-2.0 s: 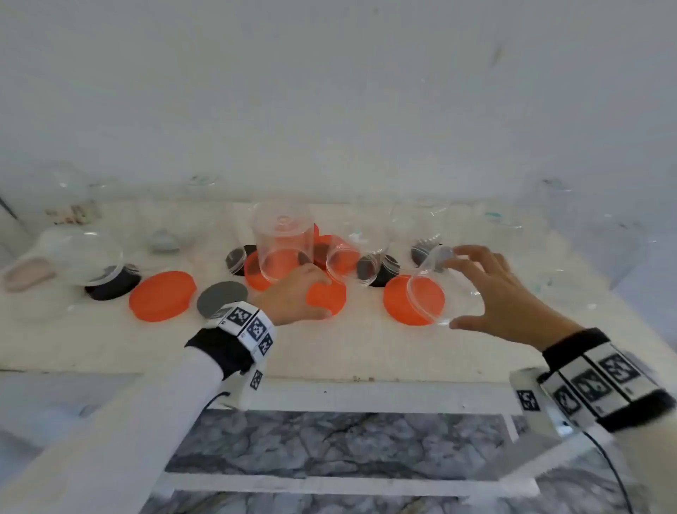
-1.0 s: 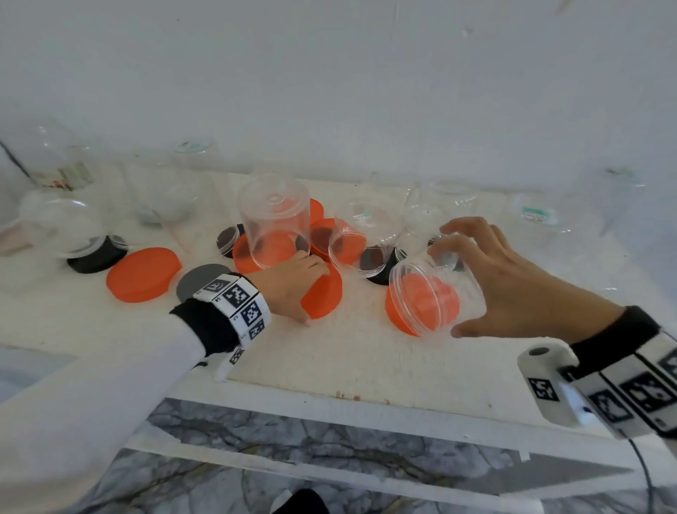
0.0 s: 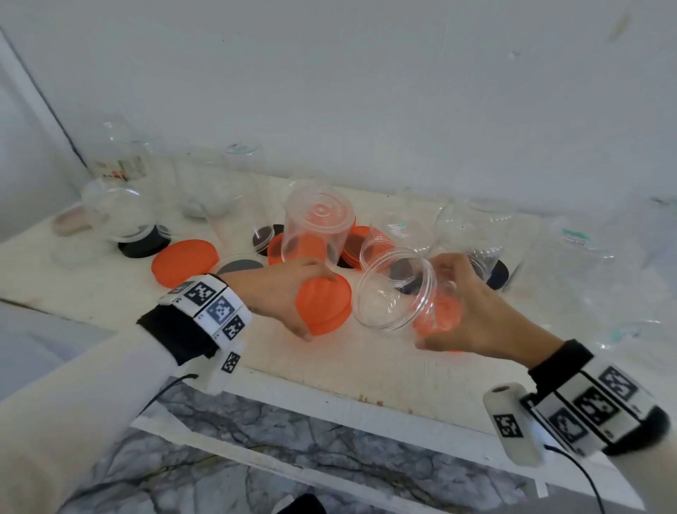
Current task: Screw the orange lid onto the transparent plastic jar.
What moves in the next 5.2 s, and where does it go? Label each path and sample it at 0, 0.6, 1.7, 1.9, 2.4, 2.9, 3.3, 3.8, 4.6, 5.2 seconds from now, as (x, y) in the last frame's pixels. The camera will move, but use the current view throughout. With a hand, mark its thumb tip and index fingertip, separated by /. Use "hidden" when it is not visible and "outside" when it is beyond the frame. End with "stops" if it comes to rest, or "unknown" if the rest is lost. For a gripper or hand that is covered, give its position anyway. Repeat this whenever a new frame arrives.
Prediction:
orange lid: (324, 303) (308, 297) (375, 308) (374, 308) (366, 304) (379, 308) (375, 311) (374, 317) stops
transparent plastic jar: (407, 294) (374, 306) (374, 338) (373, 340) (366, 341) (373, 347) (373, 348) stops
left hand: (313, 337)/(338, 273) (316, 333)/(330, 262) (374, 343)/(391, 279) (378, 347)/(391, 278) (367, 356)/(368, 259) (364, 362)/(373, 281) (366, 355)/(378, 284) (360, 355)/(379, 295) (357, 361)/(378, 295) (355, 361)/(378, 290)
right hand: (413, 347)/(426, 266) (384, 352)/(383, 273) (381, 358)/(382, 284) (381, 356)/(384, 282) (375, 345)/(376, 265) (383, 349)/(370, 265) (392, 349)/(342, 268) (392, 351)/(336, 284) (377, 356)/(326, 296) (353, 338)/(339, 275)

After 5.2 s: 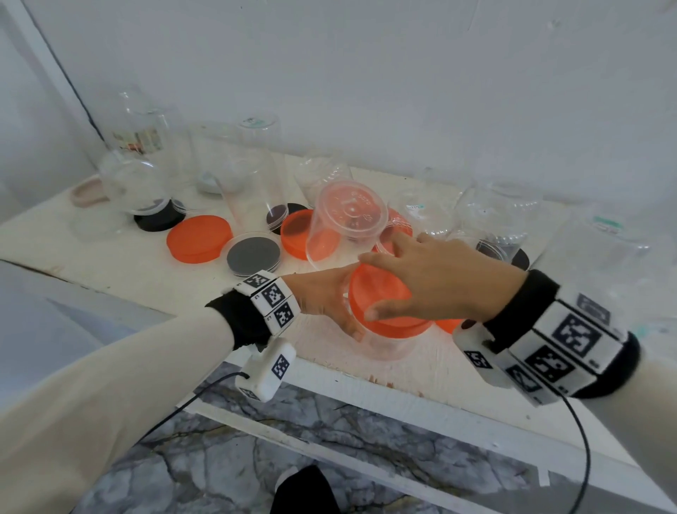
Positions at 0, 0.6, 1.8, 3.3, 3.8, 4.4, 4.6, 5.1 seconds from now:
orange lid: (389, 299) (386, 304) (388, 302) (467, 182) (420, 106) (401, 145) (402, 151) (402, 163)
transparent plastic jar: (385, 335) (383, 336) (386, 336) (423, 223) (395, 133) (395, 168) (396, 176) (395, 190)
left hand: (366, 342)/(393, 272) (361, 340)/(392, 277) (364, 343)/(389, 282) (378, 205)/(368, 170) (358, 204)/(351, 175) stops
right hand: (367, 319)/(354, 255) (390, 336)/(336, 284) (381, 330)/(339, 274) (453, 236)/(440, 125) (401, 140)/(415, 63) (390, 171)/(383, 129) (394, 177)/(385, 136) (403, 183)/(386, 151)

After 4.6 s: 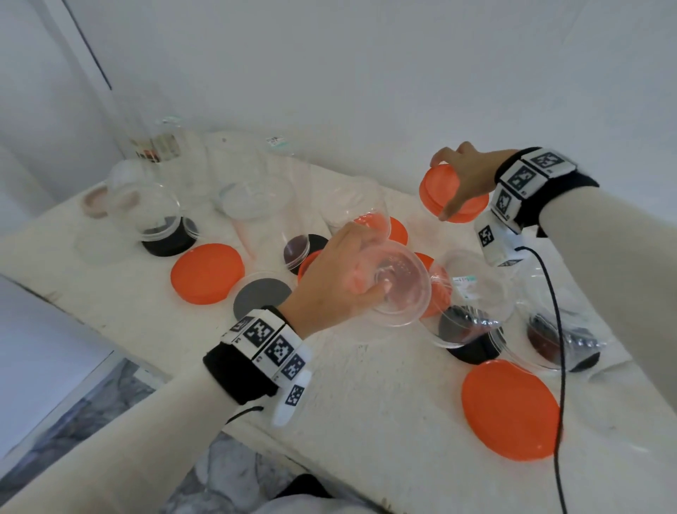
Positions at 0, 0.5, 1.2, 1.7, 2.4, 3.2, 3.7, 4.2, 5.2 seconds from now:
orange lid: (453, 193) (451, 205) stops
transparent plastic jar: (441, 219) (437, 234) stops
orange lid: (511, 409) (511, 409) (511, 409) (511, 409) (511, 409) (509, 407) (499, 398) (480, 404) (536, 418)
transparent plastic jar: (467, 298) (467, 298) (467, 298) (454, 312) (468, 348) outside outside (616, 492) (511, 468)
frosted translucent plastic tub: (386, 290) (384, 290) (382, 294) (375, 290) (360, 341) stops
left hand: (389, 279)/(385, 236) (387, 278)/(385, 237) (394, 287)/(395, 237) (379, 337)/(375, 233) (367, 384)/(354, 277) (509, 466)/(526, 393) (494, 464)/(520, 383) (479, 472)/(505, 385) outside/(563, 409)
right hand: (439, 224)/(433, 169) (450, 232)/(433, 185) (468, 265)/(443, 184) (461, 342)/(433, 248) (489, 396)/(470, 298) outside outside outside/(674, 471) (534, 503)/(553, 416)

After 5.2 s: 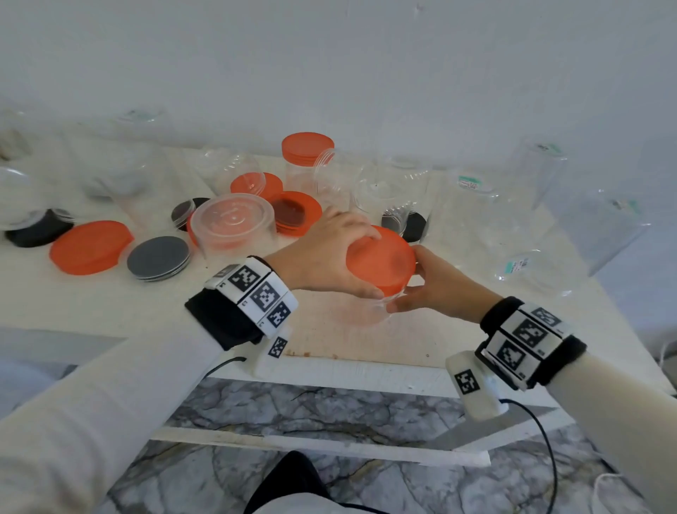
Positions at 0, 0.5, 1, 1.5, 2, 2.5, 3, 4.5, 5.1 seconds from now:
orange lid: (381, 261) (373, 262) (361, 264) (360, 270) (364, 269) (365, 269) (366, 271) stops
transparent plastic jar: (373, 300) (372, 299) (362, 301) (359, 304) (363, 303) (364, 303) stops
left hand: (386, 299)/(382, 236) (375, 314)/(368, 218) (348, 307)/(362, 247) (348, 308)/(360, 246) (348, 306)/(361, 247) (348, 306)/(362, 248) (347, 305)/(360, 249) (350, 307)/(361, 251) (355, 313)/(363, 252)
right hand: (384, 307)/(390, 255) (393, 301)/(393, 234) (369, 296)/(333, 222) (374, 302)/(324, 242) (364, 309)/(326, 239) (361, 301)/(330, 242) (362, 305)/(324, 243) (338, 275)/(343, 232) (378, 308)/(325, 263)

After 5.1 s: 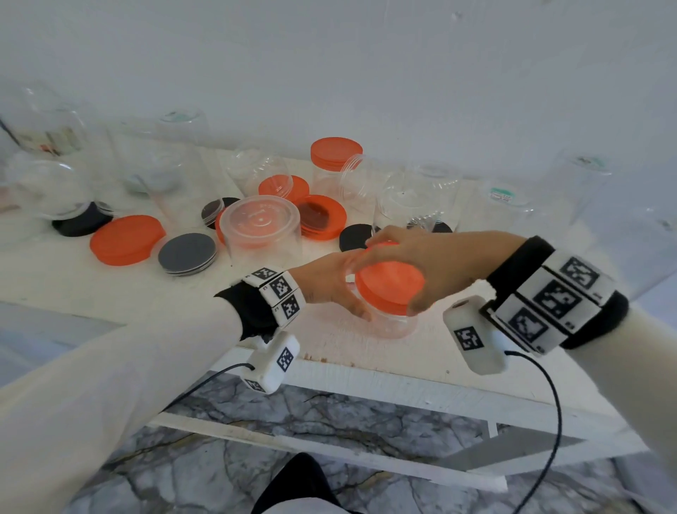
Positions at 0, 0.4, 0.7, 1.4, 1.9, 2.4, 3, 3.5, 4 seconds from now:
orange lid: (390, 283) (391, 283) (392, 283) (393, 283) (407, 277) (392, 274) (394, 276) (300, 173) (281, 79)
transparent plastic jar: (387, 317) (388, 316) (389, 317) (390, 319) (399, 313) (384, 308) (390, 310) (262, 199) (245, 100)
frosted translucent plastic tub: (261, 233) (261, 233) (261, 233) (261, 233) (261, 233) (273, 243) (322, 232) stops
left hand: (375, 322)/(386, 260) (377, 321)/(388, 258) (376, 319)/(388, 260) (369, 322)/(386, 268) (346, 259)/(352, 217) (296, 250)/(281, 211) (351, 241)/(335, 198) (203, 155)/(205, 138) (186, 180)/(198, 145)
right hand: (399, 319)/(347, 269) (395, 314)/(348, 259) (396, 318)/(349, 254) (381, 315)/(352, 252) (396, 308)/(372, 241) (390, 305)/(357, 241) (394, 306)/(361, 244) (267, 205)/(232, 106) (234, 91)/(248, 26)

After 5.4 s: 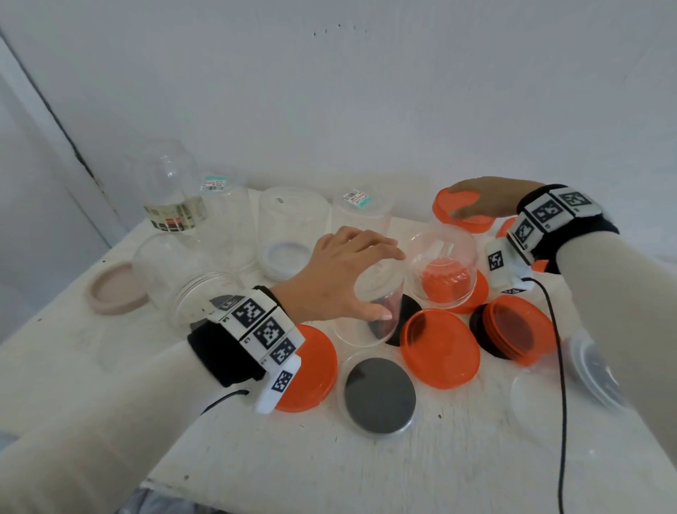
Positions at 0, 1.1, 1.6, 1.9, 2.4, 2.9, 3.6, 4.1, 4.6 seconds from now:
orange lid: (440, 348) (440, 348) (446, 356) (436, 343) (455, 320) (485, 353) (577, 428) (600, 464) (597, 467)
transparent plastic jar: (441, 265) (450, 264) (577, 261) (640, 295) outside outside (596, 485) (586, 511) outside
left hand: (393, 308)/(402, 255) (394, 317)/(406, 253) (468, 406)/(476, 339) (461, 397)/(465, 320) (486, 385)/(484, 301) (603, 487)/(537, 326) outside/(640, 421) outside/(659, 464) outside/(673, 470)
right hand: (448, 214)/(449, 188) (451, 297)/(429, 208) (605, 337)/(621, 222) (661, 376)/outside outside outside outside/(623, 447) outside/(600, 448) outside/(605, 444)

